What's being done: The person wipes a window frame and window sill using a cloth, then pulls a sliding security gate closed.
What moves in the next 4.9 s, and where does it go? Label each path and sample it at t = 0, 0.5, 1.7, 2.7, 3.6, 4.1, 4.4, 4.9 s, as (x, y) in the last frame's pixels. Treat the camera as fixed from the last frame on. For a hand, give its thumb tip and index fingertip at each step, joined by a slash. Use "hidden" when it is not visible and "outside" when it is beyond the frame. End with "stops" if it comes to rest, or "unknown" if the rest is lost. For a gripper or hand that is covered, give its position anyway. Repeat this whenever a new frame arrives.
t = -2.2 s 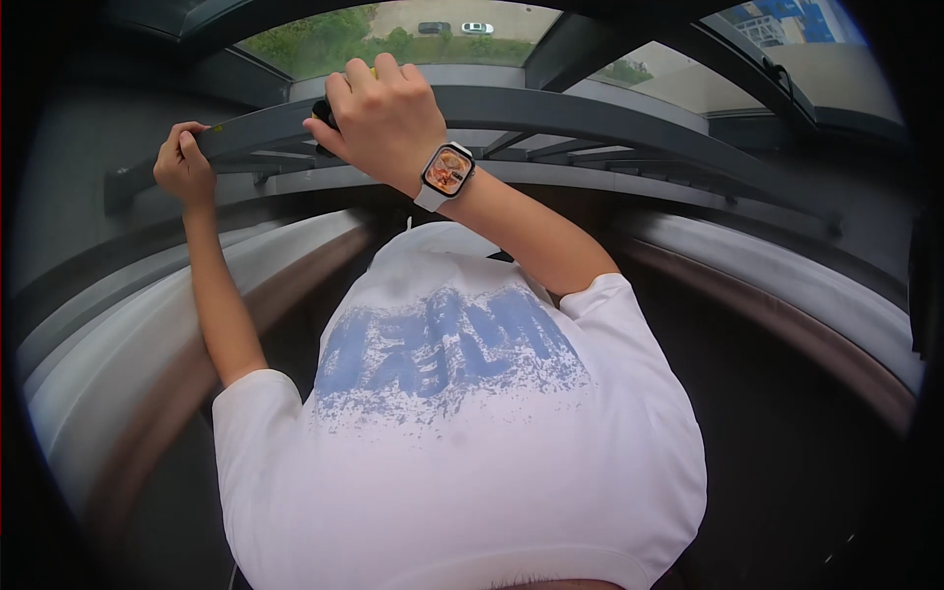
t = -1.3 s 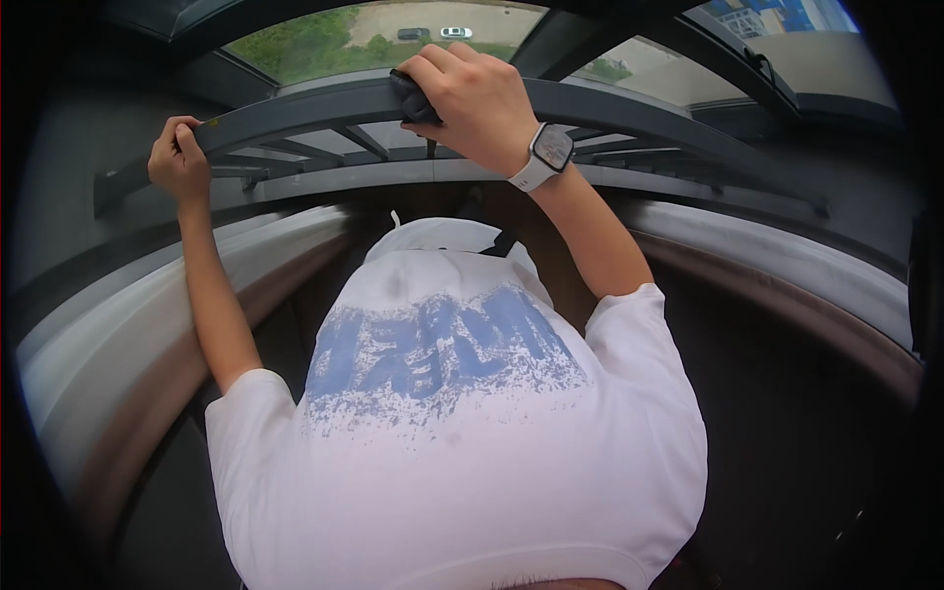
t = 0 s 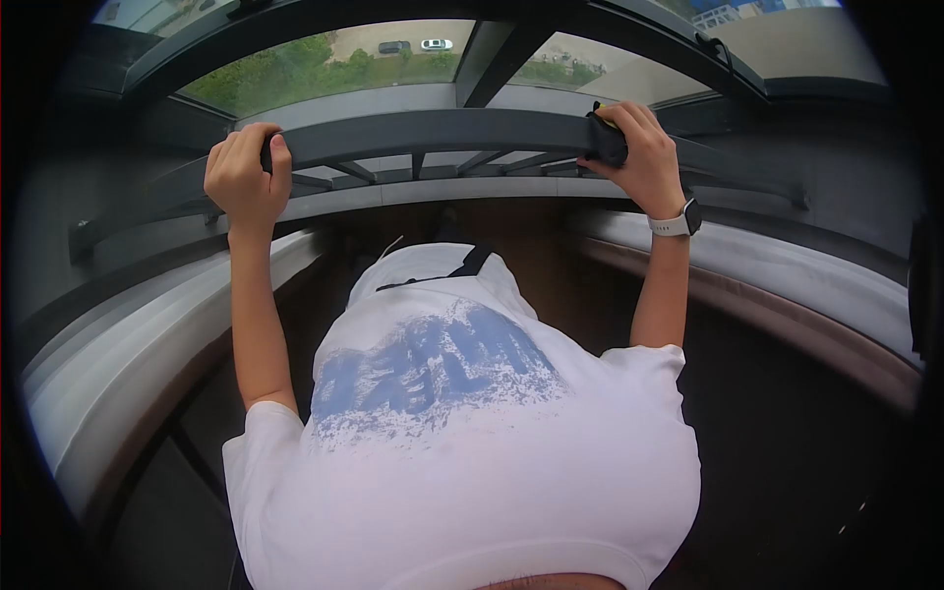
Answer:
yellow and dark gray cloth: (606, 139) (326, 148) (333, 148) (381, 138) (296, 154) (315, 151) (270, 172) (412, 142)
left hand: (275, 136)/(277, 132) (265, 142)/(273, 132) (227, 145)/(225, 145) (243, 126)/(236, 149) (242, 126)/(236, 146) (255, 125)/(247, 145) (248, 126)/(241, 140) (248, 130)/(239, 151)
right hand: (580, 155)/(592, 117) (344, 161)/(352, 126) (318, 180)/(342, 135) (366, 168)/(391, 129) (296, 183)/(315, 141) (305, 182)/(320, 144) (267, 189)/(277, 157) (391, 170)/(403, 126)

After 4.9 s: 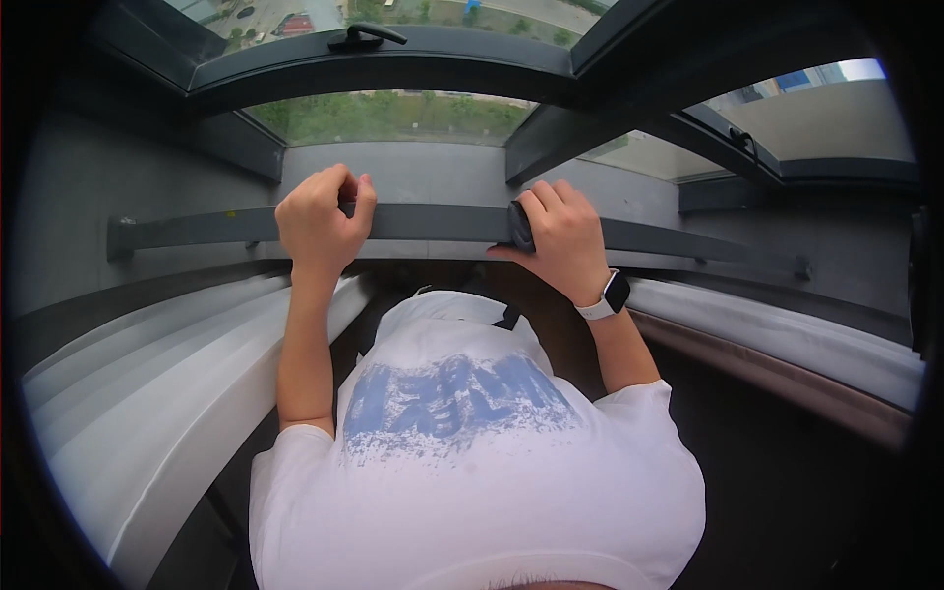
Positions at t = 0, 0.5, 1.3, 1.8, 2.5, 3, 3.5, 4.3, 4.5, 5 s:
yellow and dark gray cloth: (521, 226) (378, 217) (357, 217) (460, 219) (502, 219) (395, 214) (479, 215) (416, 215) (416, 213) (414, 208)
left hand: (364, 179)/(349, 198) (345, 172)/(344, 175) (349, 164)/(343, 170) (358, 163)/(348, 175) (354, 176)/(342, 195) (364, 166)/(353, 179) (353, 172)/(348, 167) (329, 180)/(332, 185) (293, 202)/(306, 201) (194, 209)/(204, 198)
right hand: (495, 246)/(516, 210) (382, 241)/(395, 207) (365, 243)/(383, 210) (448, 247)/(470, 214) (483, 243)/(508, 208) (394, 239)/(405, 199) (463, 242)/(488, 208) (414, 243)/(428, 205) (309, 221)/(312, 203) (402, 236)/(419, 199)

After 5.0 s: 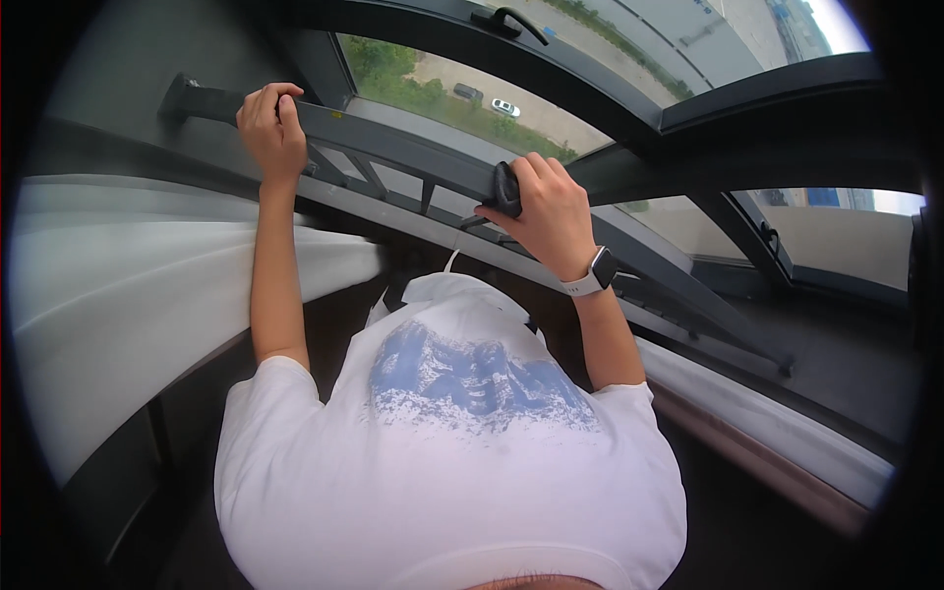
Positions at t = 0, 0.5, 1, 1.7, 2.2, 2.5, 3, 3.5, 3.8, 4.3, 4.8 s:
yellow and dark gray cloth: (504, 189) (326, 123) (383, 150) (538, 206) (545, 218) (530, 209) (597, 247) (526, 211) (618, 257) (441, 174) (578, 237)
left hand: (284, 99)/(296, 95) (299, 116)/(313, 97) (301, 124)/(313, 101) (280, 106)/(301, 101) unknown
right hand: (482, 210)/(513, 183) (332, 156)/(358, 121) (367, 174)/(397, 135) (515, 226)/(545, 192) (523, 234)/(559, 207) (508, 225)/(546, 198) (577, 257)/(607, 234) (517, 228)/(543, 204) (595, 267)/(624, 245) (433, 192)/(461, 171) (552, 249)/(587, 229)

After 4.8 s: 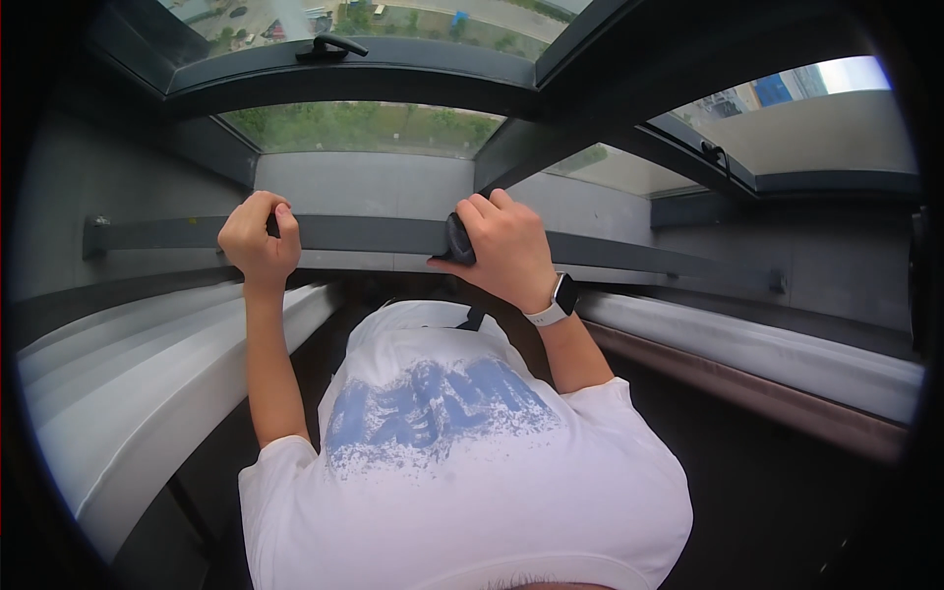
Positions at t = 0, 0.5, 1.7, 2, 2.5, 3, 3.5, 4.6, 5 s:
yellow and dark gray cloth: (460, 239) (315, 228) (470, 236) (468, 238) (397, 229) (495, 242) (398, 232) (413, 231) (569, 245)
left hand: (276, 202)/(281, 208) (279, 198)/(283, 201) (272, 203)/(276, 208) (279, 200)/(280, 206) (276, 194)/(278, 201) (275, 199)/(278, 204) (267, 193)/(274, 200) (300, 197)/(300, 207) (304, 207)/(303, 212)
right hand: (437, 260)/(466, 227) (321, 247)/(336, 217) (454, 256)/(463, 226) (460, 255)/(462, 220) (408, 250)/(405, 215) (488, 255)/(489, 223) (420, 245)/(411, 217) (410, 251)/(406, 211) (543, 265)/(541, 225)

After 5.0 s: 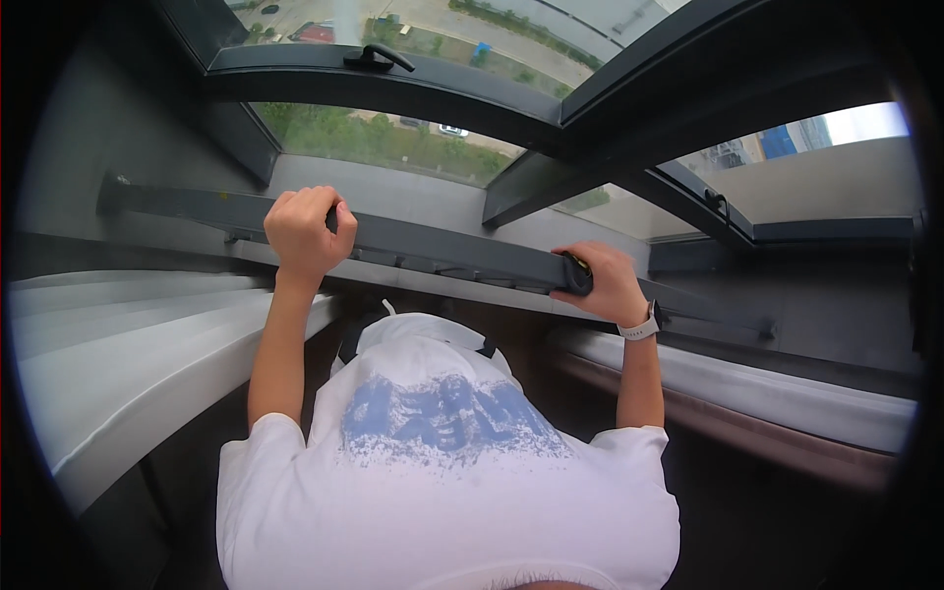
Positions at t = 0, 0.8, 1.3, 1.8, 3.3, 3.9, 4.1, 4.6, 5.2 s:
yellow and dark gray cloth: (577, 274) (615, 283) (420, 246) (526, 264) (491, 259) (491, 259) (491, 259) (491, 259) (466, 252)
left hand: (337, 203)/(335, 208) (339, 207)/(337, 209) (336, 206)/(336, 206) (330, 201)/(331, 203) (536, 386)/(538, 309) (600, 404)/(620, 331) (610, 391)/(622, 329) (575, 371)/(585, 347) (532, 381)/(545, 340)
right hand: (551, 291)/(554, 253) (589, 296)/(608, 269) (421, 263)/(428, 231) (513, 280)/(523, 249) (482, 262)/(509, 217) (708, 380)/(678, 331) (596, 431)/(600, 375) (558, 433)/(563, 387) (430, 254)/(451, 231)

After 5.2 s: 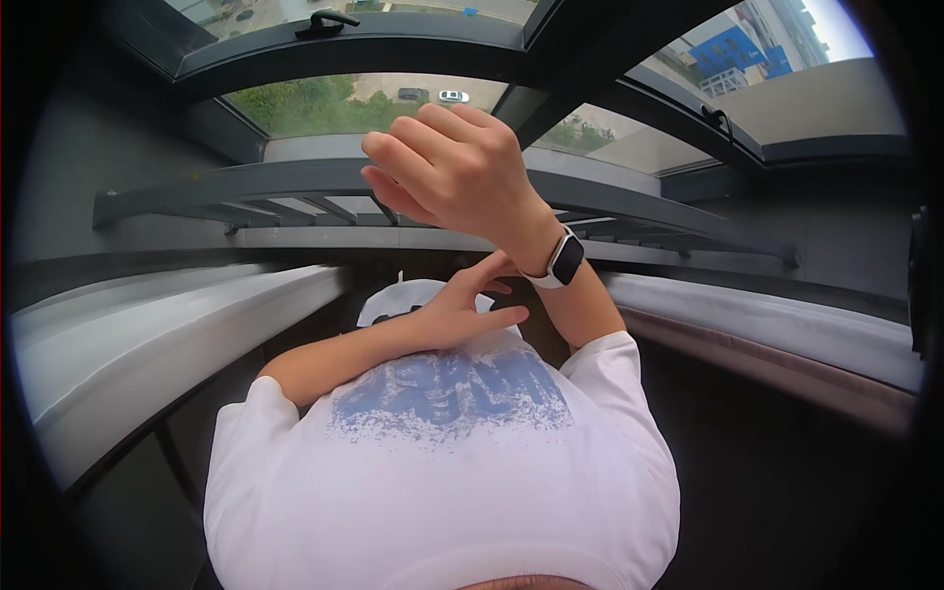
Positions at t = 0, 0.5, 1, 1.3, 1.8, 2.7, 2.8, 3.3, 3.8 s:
yellow and dark gray cloth: (428, 182) (421, 185) (389, 176) (320, 165) (335, 158) (515, 182) (510, 194) (317, 180) (512, 193)
left hand: (520, 315)/(532, 268) (277, 187)/(284, 182) (240, 157)/(250, 144) (246, 162)/(259, 154) (239, 165)/(253, 158) (233, 170)/(249, 159) (234, 171)/(249, 160) stops
right hand: (368, 178)/(383, 149) (408, 212)/(395, 148) (379, 215)/(361, 144) (302, 222)/(282, 168) (298, 197)/(294, 153) (495, 203)/(479, 153) (489, 207)/(475, 154) (326, 202)/(335, 167) (489, 209)/(498, 172)

